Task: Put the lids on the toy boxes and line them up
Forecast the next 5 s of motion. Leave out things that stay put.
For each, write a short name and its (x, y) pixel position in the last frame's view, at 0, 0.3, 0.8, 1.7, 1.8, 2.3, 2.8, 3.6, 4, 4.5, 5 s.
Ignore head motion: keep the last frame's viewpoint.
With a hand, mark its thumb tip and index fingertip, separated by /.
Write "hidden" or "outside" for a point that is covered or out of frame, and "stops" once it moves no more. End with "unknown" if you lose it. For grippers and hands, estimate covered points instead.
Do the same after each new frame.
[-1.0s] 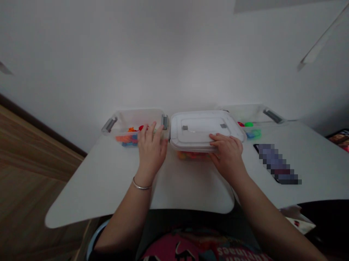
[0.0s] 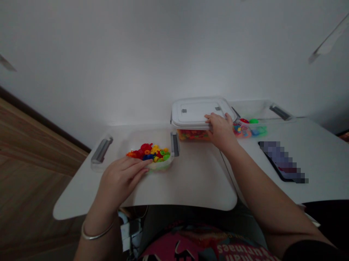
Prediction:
clear box of multicolored building toys: (139, 151) (159, 160) (195, 161) (202, 166) (202, 166) (202, 164) (204, 171) (204, 190) (204, 190) (204, 190) (202, 204)
white lid with gray handle: (202, 111) (202, 111) (202, 111) (199, 114) (199, 114) (201, 111) (204, 97) (199, 131) (201, 141) (206, 152) (197, 162)
left hand: (147, 169)/(151, 162) (169, 182)/(176, 176) (211, 186)/(217, 178) (222, 185)/(228, 174) (222, 184)/(227, 174) (223, 184)/(227, 174) (217, 186)/(221, 167) (150, 144)/(152, 139) (162, 143)/(157, 130) (169, 154)/(172, 144) (157, 163)/(158, 155)
right hand: (209, 129)/(204, 118) (208, 130)/(203, 118) (211, 123)/(204, 122) (208, 123)/(209, 124) (206, 122)/(208, 123) (208, 116)/(209, 116) (227, 97)/(227, 100) (246, 136)/(271, 103) (237, 141)/(246, 121) (237, 146)/(236, 135) (228, 154)/(226, 143)

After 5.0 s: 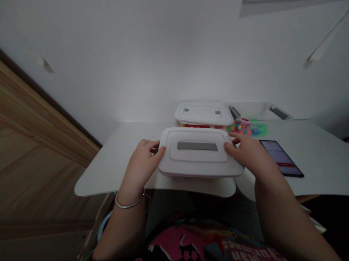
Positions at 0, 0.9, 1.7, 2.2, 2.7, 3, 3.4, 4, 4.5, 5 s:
clear box of multicolored building toys: (201, 176) (198, 177) (198, 178) (199, 179) (198, 180) (194, 170) (173, 157) (149, 147) (147, 136) (146, 134)
white lid with gray handle: (198, 149) (197, 150) (197, 151) (199, 151) (198, 151) (193, 151) (173, 145) (147, 133) (147, 121) (146, 120)
left hand: (165, 147)/(164, 143) (164, 147)/(162, 148) (163, 149)/(154, 131) (164, 148)/(163, 131) (172, 150)/(170, 133) (190, 157)/(188, 141) (190, 160)/(195, 150) (162, 142)/(162, 132) (153, 129)/(156, 127) (158, 130)/(157, 125)
right hand: (226, 144)/(226, 136) (224, 142)/(226, 136) (223, 144)/(222, 131) (224, 147)/(218, 131) (221, 145)/(216, 130) (216, 142)/(213, 131) (207, 138)/(203, 133) (202, 151)/(198, 145) (203, 151)/(198, 148) (202, 152)/(197, 150)

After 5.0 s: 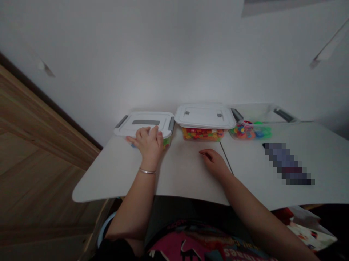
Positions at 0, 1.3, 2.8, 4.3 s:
clear box of multicolored building toys: (146, 138) (149, 131) stops
clear box of colored balls: (258, 123) (258, 122) (274, 155) (202, 155)
white lid with gray handle: (146, 123) (150, 116) stops
left hand: (159, 133)/(157, 129) (169, 133)/(167, 121) (175, 145)/(181, 132) (169, 139)/(176, 134)
right hand: (204, 156)/(199, 154) (238, 135)/(242, 123) (230, 160)/(231, 163) (235, 143)/(233, 135)

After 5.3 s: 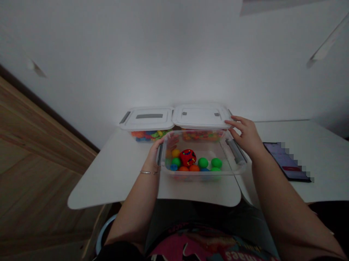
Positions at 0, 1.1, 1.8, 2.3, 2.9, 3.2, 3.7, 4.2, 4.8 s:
clear box of colored balls: (200, 156) (200, 158) (202, 177) (202, 180) (203, 182) (202, 182) (203, 184) stops
white lid with gray handle: (201, 115) (224, 97) (205, 145) (203, 149) (204, 153) (203, 154) stops
left hand: (165, 139)/(173, 134) (165, 139)/(173, 135) (166, 136)/(170, 134) (162, 135)/(169, 128) (169, 143)/(170, 132) (169, 142)/(168, 131) (168, 148)/(167, 135) (168, 147)/(165, 130) (181, 146)/(172, 130)
right hand: (230, 129)/(225, 122) (291, 100)/(308, 81) (227, 127)/(227, 121) (223, 133)/(222, 128) (222, 137)/(218, 132) (225, 137)/(220, 133) (233, 148)/(227, 136) (232, 150)/(226, 135) (229, 145)/(223, 132)

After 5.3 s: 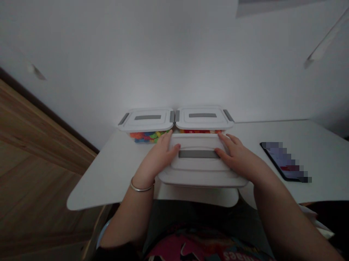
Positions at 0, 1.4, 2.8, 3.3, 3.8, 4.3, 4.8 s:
clear box of colored balls: (201, 186) (204, 166) (228, 163) (242, 158) (271, 147) (272, 131) (257, 126)
white lid with gray handle: (200, 157) (204, 150) (229, 149) (246, 143) (281, 131) (281, 119) (261, 114)
left hand: (179, 145)/(173, 131) (160, 135)/(164, 125) (186, 154)/(187, 148) (183, 156)/(183, 148) (181, 157)/(183, 151) (180, 161)/(182, 154) (180, 162)/(182, 153)
right hand: (215, 149)/(216, 134) (199, 172)/(190, 168) (206, 172)/(208, 174) (231, 173)/(236, 174) (252, 158)/(259, 154) (254, 134)/(262, 132) (244, 129)/(247, 125)

